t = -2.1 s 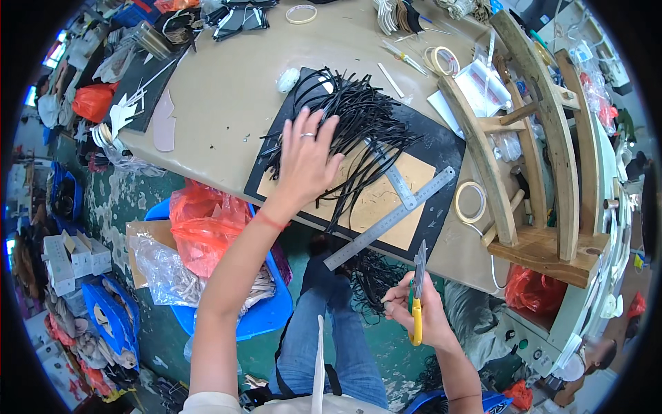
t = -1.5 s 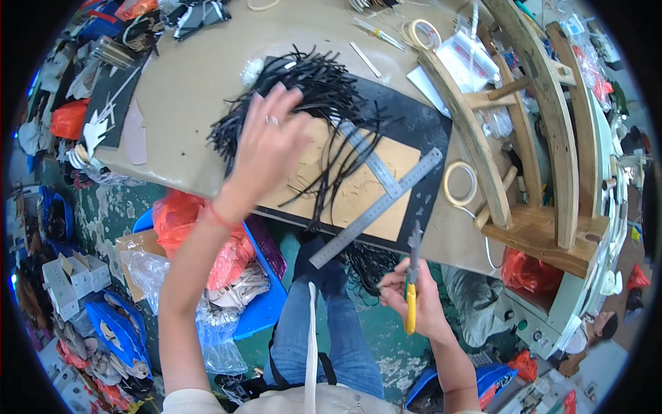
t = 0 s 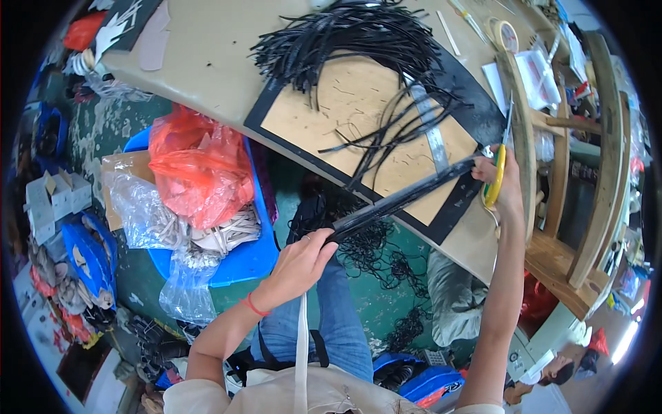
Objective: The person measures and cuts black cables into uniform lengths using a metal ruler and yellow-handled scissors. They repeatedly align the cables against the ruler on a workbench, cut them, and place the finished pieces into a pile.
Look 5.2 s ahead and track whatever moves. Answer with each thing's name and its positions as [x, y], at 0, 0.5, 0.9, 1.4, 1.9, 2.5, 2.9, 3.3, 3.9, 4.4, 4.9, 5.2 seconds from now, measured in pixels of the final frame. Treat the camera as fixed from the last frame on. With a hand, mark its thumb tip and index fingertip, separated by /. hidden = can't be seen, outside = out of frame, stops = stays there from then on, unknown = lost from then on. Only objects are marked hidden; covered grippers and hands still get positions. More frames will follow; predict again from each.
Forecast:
scissors with yellow and green handles: [502, 151] [502, 151] [500, 151] [482, 189] [383, 227] [381, 234] [498, 212] stops
bundle of long black cables: [401, 199] [404, 195] [404, 196] [359, 167] [354, 175] [303, 198] [291, 248] [330, 296] [327, 321] [401, 341] [401, 334] [399, 342]
left hand: [332, 247]/[329, 231] [332, 237]/[329, 230] [332, 241]/[330, 237] [338, 179]/[342, 194] [346, 185]/[348, 199] [296, 189]/[308, 200] [252, 240]/[270, 241] [278, 295]/[300, 300] [163, 297]/[194, 309] [384, 303]/[398, 311] [398, 317]/[413, 323] [399, 322]/[413, 328]
right hand: [480, 159]/[489, 149] [481, 160]/[489, 148] [481, 160]/[489, 147] [458, 189]/[481, 153] [367, 244]/[372, 217] [373, 266]/[378, 217] [487, 227]/[508, 215] [328, 308]/[339, 287] [401, 318]/[403, 316] [390, 334]/[410, 322] [392, 334]/[408, 328] [387, 338]/[405, 334]

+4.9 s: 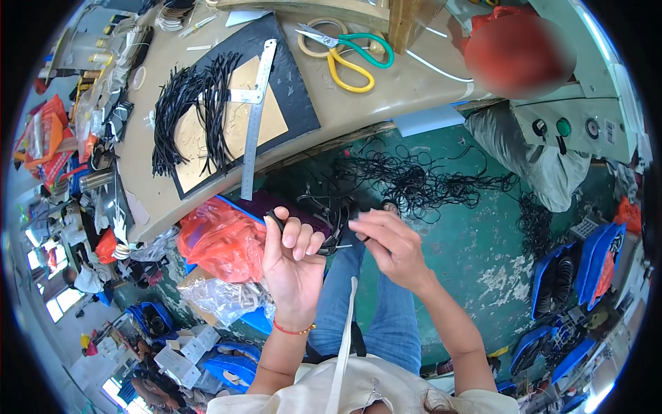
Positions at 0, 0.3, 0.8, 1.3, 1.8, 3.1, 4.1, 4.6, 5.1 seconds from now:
bundle of long black cables: [333, 233] [321, 242] [311, 254] [307, 267] [304, 277] [285, 252] [259, 231] [266, 242] [310, 267]
left hand: [265, 218]/[280, 212] [252, 220]/[268, 216] [244, 231]/[262, 221] [244, 236]/[267, 234] [259, 243]/[281, 237] [190, 241]/[211, 251] [158, 234]/[163, 239] [184, 222]/[196, 230] [183, 261]/[214, 293]
right hand: [362, 241]/[355, 221] [338, 248]/[331, 229] [339, 263]/[333, 246] [318, 279]/[322, 267] [318, 287]/[321, 280] [318, 237]/[314, 223] [558, 224]/[551, 226] [510, 205]/[502, 220] [347, 220]/[337, 204]

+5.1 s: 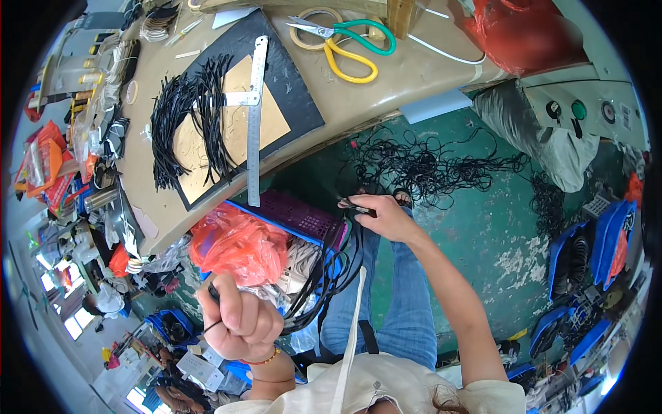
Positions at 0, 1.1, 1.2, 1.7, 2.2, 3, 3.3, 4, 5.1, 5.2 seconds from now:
scissors with yellow and green handles: [334, 38] [334, 38] [334, 38] [334, 38] [334, 38] [334, 38] [334, 38] [334, 38] [372, 106] [391, 181]
bundle of long black cables: [326, 274] [326, 273] [338, 240] [429, 207] [425, 225] [418, 211] [411, 211] [412, 209] [335, 183] [334, 181]
left hand: [191, 288]/[227, 318] [192, 305]/[236, 333] [214, 286]/[245, 291] [403, 211]/[412, 194] [418, 224]/[429, 220] [415, 230]/[421, 238] [411, 222]/[419, 235] [413, 225]/[418, 229] [328, 189]/[339, 197] [329, 188]/[341, 197]
right hand: [360, 219]/[348, 203] [355, 212]/[353, 208] [375, 204]/[376, 207] [425, 204]/[410, 204] [444, 190]/[415, 190] [438, 177]/[398, 184] [427, 188]/[392, 197] [422, 181]/[393, 196] [378, 131]/[380, 88] [395, 205]/[393, 167]

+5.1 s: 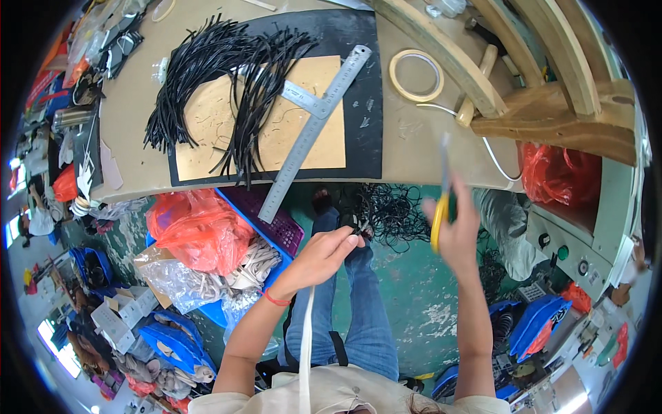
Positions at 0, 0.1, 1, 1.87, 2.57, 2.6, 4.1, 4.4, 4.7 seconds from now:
scissors with yellow and green handles: [444, 197] [422, 260] [412, 274] [402, 57] [385, 48] [383, 47] [279, 207] [287, 207] [390, 135]
bundle of long black cables: [362, 232] [363, 231] [358, 257] [321, 171] [313, 155] [312, 155] [237, 184] [235, 197] [261, 234]
left hand: [357, 237]/[358, 243] [360, 239]/[361, 246] [360, 263]/[365, 261] [280, 256]/[290, 243] [271, 230]/[271, 223] [272, 230]/[272, 223] [232, 188]/[250, 198] [232, 197]/[249, 206] [264, 236]/[278, 244]
right hand: [426, 208]/[448, 175] [407, 273]/[418, 240] [391, 291]/[396, 266] [384, 85]/[380, 53] [378, 68]/[373, 45] [378, 68]/[373, 44] [266, 231]/[281, 207] [276, 236]/[289, 204] [362, 157]/[386, 118]

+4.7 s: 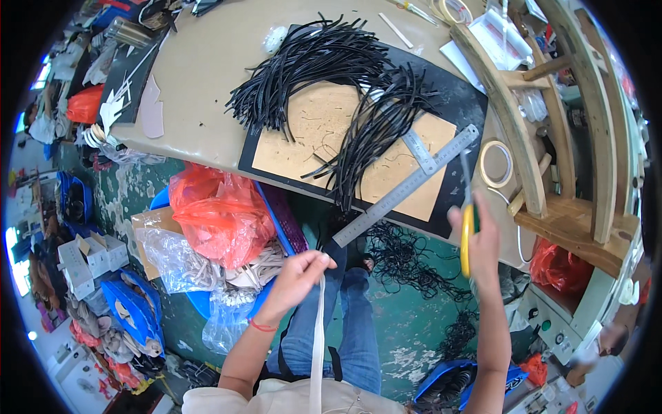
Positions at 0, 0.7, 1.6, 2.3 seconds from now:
scissors with yellow and green handles: [469, 207] [490, 184] stops
bundle of long black cables: [323, 254] [422, 284] [420, 316] [415, 313]
large bunch of cut black cables: [302, 60] [302, 60] [336, 46] [446, 174]
small bunch of cut black cables: [374, 126] [374, 126] [359, 62] [431, 187]
left hand: [328, 257]/[335, 267] [413, 214]/[405, 188] [306, 73]/[304, 58] [393, 297]/[409, 287]
right hand: [447, 219]/[469, 192] [430, 307]/[428, 308] [432, 333]/[430, 334] [413, 321]/[413, 322]

